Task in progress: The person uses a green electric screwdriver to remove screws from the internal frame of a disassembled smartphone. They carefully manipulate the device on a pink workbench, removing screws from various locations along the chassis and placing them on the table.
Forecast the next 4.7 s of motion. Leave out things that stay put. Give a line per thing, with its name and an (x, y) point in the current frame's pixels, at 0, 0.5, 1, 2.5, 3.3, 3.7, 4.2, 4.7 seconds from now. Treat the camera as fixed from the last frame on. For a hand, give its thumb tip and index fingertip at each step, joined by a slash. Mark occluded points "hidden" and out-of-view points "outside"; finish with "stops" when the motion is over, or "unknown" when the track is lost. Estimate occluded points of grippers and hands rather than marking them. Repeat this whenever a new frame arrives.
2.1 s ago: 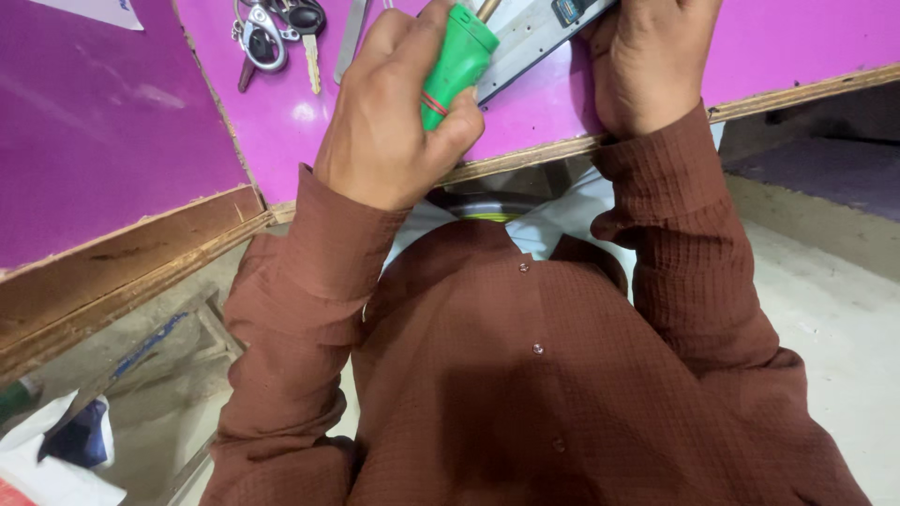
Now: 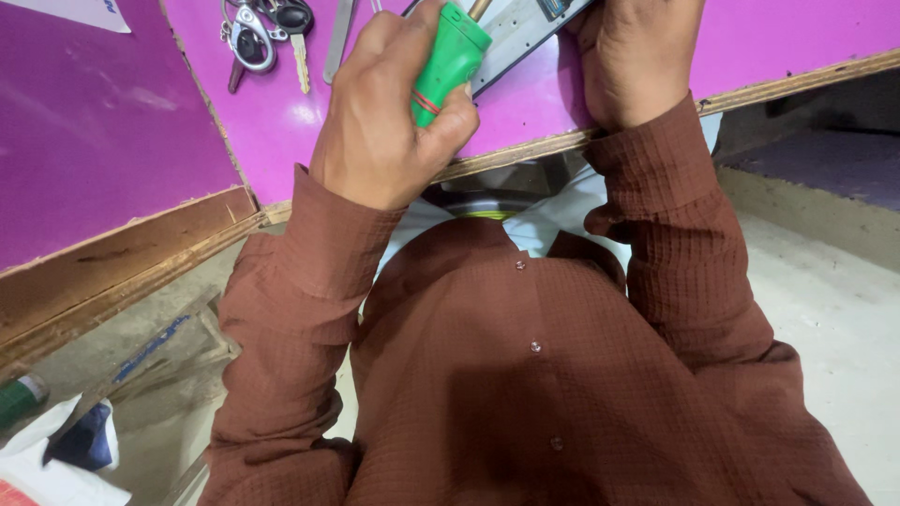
left hand: (450, 100)/outside (451, 98)/(439, 0) (452, 98)/(443, 6) (452, 98)/(438, 28) (459, 96)/(438, 39) (451, 107)/(448, 28) (450, 107)/(446, 22) (451, 103)/(448, 31)

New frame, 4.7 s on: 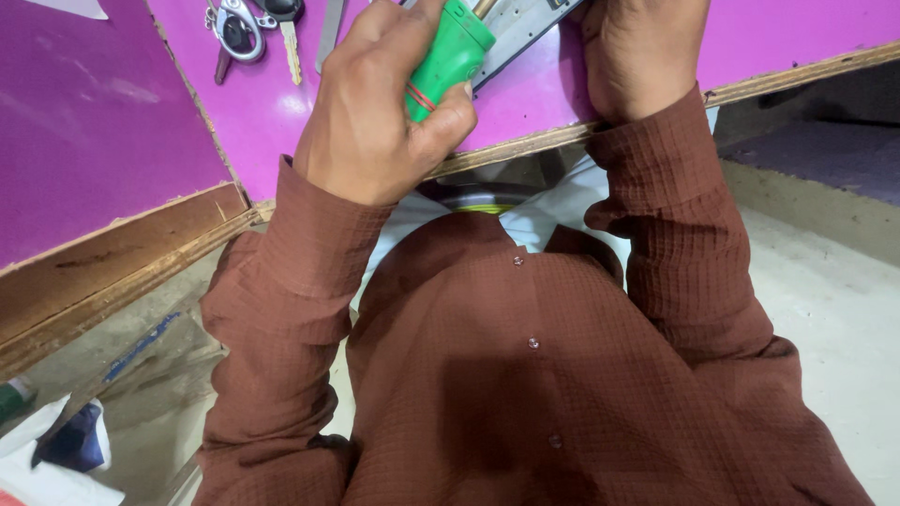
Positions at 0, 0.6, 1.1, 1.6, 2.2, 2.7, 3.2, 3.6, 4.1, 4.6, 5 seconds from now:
green electric screwdriver: (447, 60) (445, 60) (445, 59) (443, 57) (434, 59) (436, 58) (404, 52) (388, 53) (369, 45) (372, 37) (399, 75)
disassembled smartphone chassis: (517, 11) (517, 12) (515, 13) (516, 13) (518, 6) (541, 13) (519, 19) (529, 15) outside outside outside
left hand: (447, 94)/(444, 17) (451, 95)/(441, 11) (452, 91)/(441, 12) (451, 91)/(437, 20) (449, 92)/outside (471, 86)/(397, 12) (442, 89)/outside (426, 93)/outside (414, 82)/outside (423, 71)/outside (444, 124)/outside

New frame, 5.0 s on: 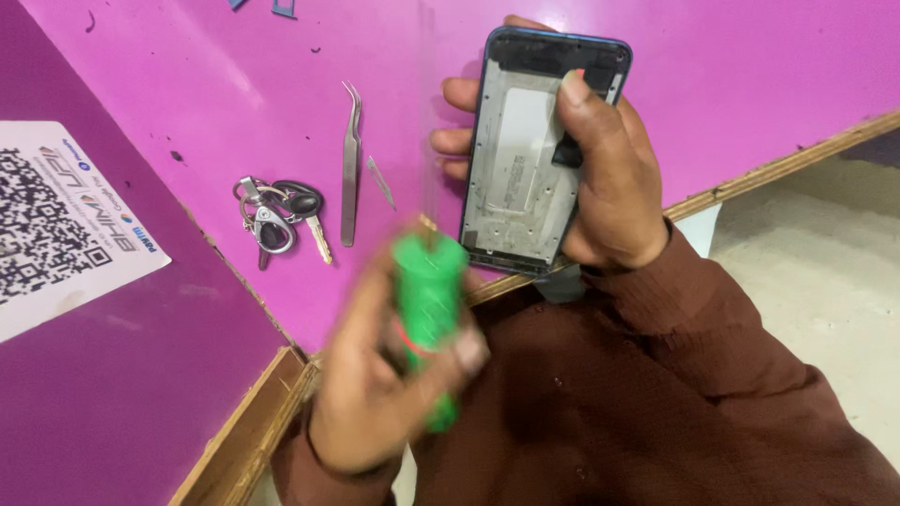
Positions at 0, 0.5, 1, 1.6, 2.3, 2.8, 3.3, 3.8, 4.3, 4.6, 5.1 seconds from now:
green electric screwdriver: (429, 302) (482, 304) (480, 304) (479, 303) (481, 292) stops
disassembled smartphone chassis: (539, 148) (525, 160) (516, 162) (520, 168) (527, 171) stops
left hand: (478, 343)/(424, 220) (492, 369)/(473, 232) (479, 367)/(485, 248) (489, 317)/(506, 273) (482, 304)/(506, 256) (488, 303)/(509, 253) (489, 305)/(509, 257) (486, 303)/(508, 247) (480, 298)/(506, 246) (478, 297)/(505, 250) (479, 301)/(508, 260)
right hand: (574, 75)/(494, 63) (542, 109)/(481, 82) (542, 127)/(474, 82) (553, 140)/(471, 88) (569, 122)/(479, 91) (632, 67)/(483, 103) (637, 73)/(484, 110) (636, 73)/(477, 112) stops

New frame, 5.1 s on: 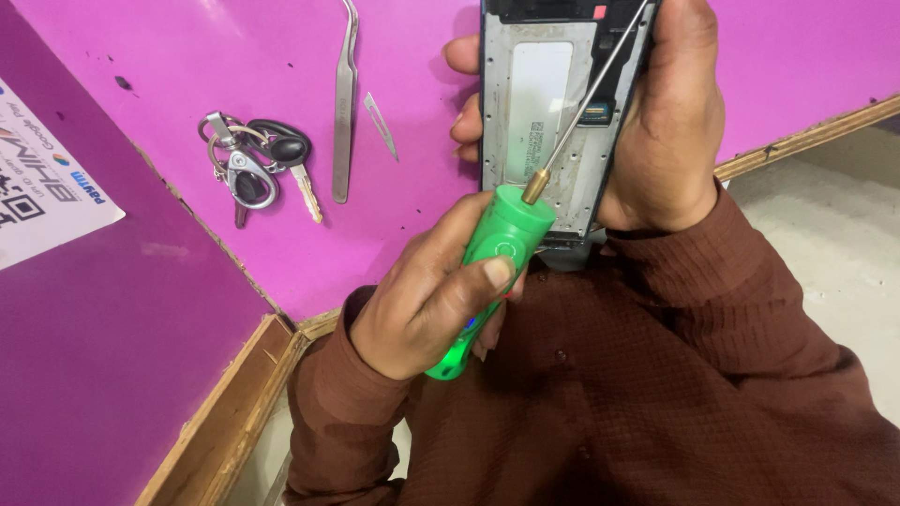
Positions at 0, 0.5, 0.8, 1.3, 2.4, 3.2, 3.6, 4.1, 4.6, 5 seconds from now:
left hand: (497, 260)/(528, 214) (496, 259)/(525, 204) (492, 260)/(527, 207) (473, 258)/(512, 218) (485, 246)/(538, 213) (495, 248)/(541, 215) (485, 252)/(538, 212) (501, 243)/(548, 216) (505, 243)/(551, 221) (491, 247)/(550, 219)
right hand: outside/(498, 28) outside/(494, 32) outside/(491, 37) outside/(510, 38) outside/(518, 46) outside/(520, 40) outside/(526, 40) outside/(519, 42) outside/(519, 37) outside/(524, 34)

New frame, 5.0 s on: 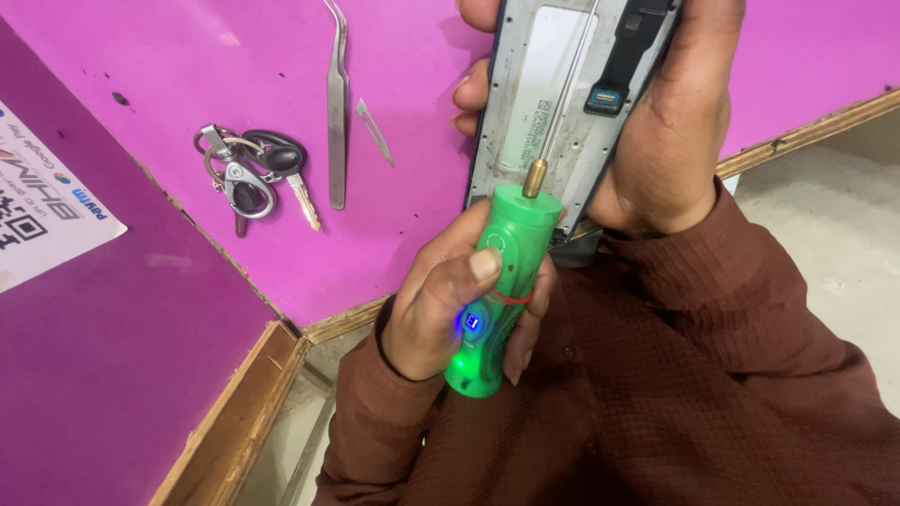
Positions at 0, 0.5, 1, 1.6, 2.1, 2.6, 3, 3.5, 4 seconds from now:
left hand: (488, 251)/(553, 217) (486, 254)/(560, 186) (480, 247)/(556, 189) (480, 244)/(555, 201) (487, 241)/(562, 202) (479, 239)/(558, 196) (464, 236)/(548, 189) (474, 241)/(554, 197) (479, 237)/(560, 200)
right hand: outside/(523, 23) outside/(528, 26) outside/(530, 30) outside/(533, 24) outside/(528, 28) outside/(526, 34) outside/(531, 33) outside/(533, 32) outside/(523, 41)

